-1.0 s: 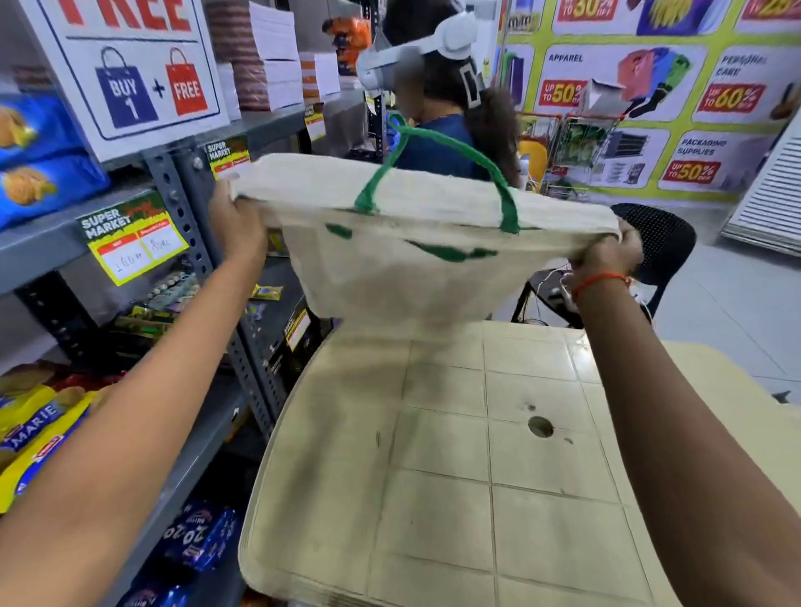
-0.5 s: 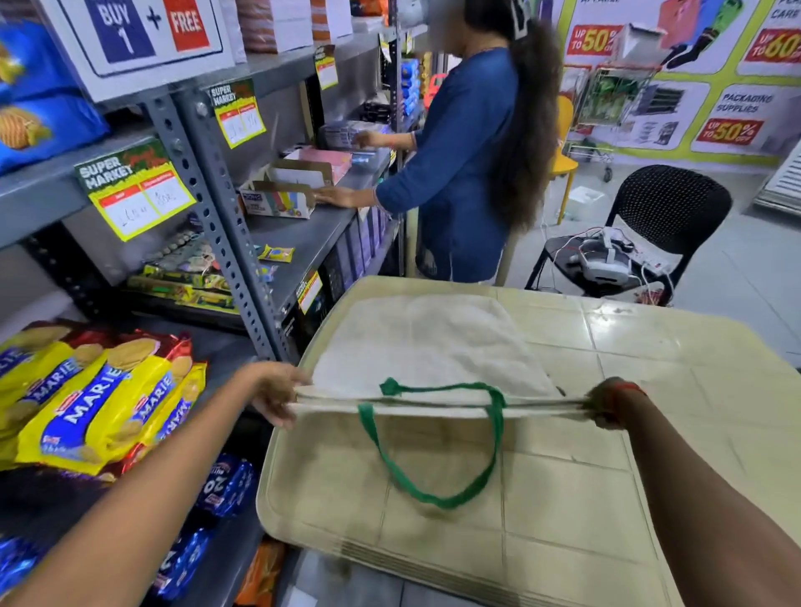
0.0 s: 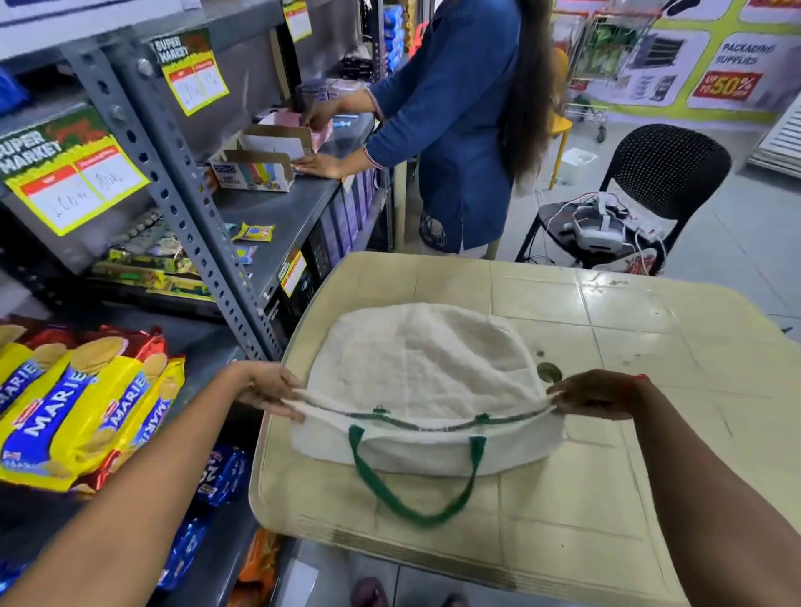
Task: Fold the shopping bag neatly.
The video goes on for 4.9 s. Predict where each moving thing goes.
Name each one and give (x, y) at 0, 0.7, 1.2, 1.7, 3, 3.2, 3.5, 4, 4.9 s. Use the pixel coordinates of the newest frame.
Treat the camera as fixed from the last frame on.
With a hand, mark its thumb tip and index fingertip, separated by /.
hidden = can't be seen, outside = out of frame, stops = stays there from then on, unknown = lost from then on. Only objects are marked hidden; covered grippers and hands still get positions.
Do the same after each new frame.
white cloth bag with green handles: (423, 390) (425, 359) (424, 408) (415, 411) (426, 419) (429, 422) (425, 405) (429, 330) (415, 417)
left hand: (292, 404)/(303, 412) (356, 416)/(352, 386) (329, 451)/(325, 447) (320, 392)/(317, 393) (416, 395)/(398, 367) (437, 408)/(423, 409) (434, 360)/(436, 365) (407, 368)/(409, 371) (398, 498)/(397, 444)
right hand: (567, 401)/(557, 401) (471, 416)/(480, 391) (494, 452)/(505, 448) (477, 356)/(485, 351) (437, 428)/(442, 435) (432, 421)/(434, 421) (446, 368)/(442, 362) (439, 392)/(431, 373) (440, 501)/(435, 441)

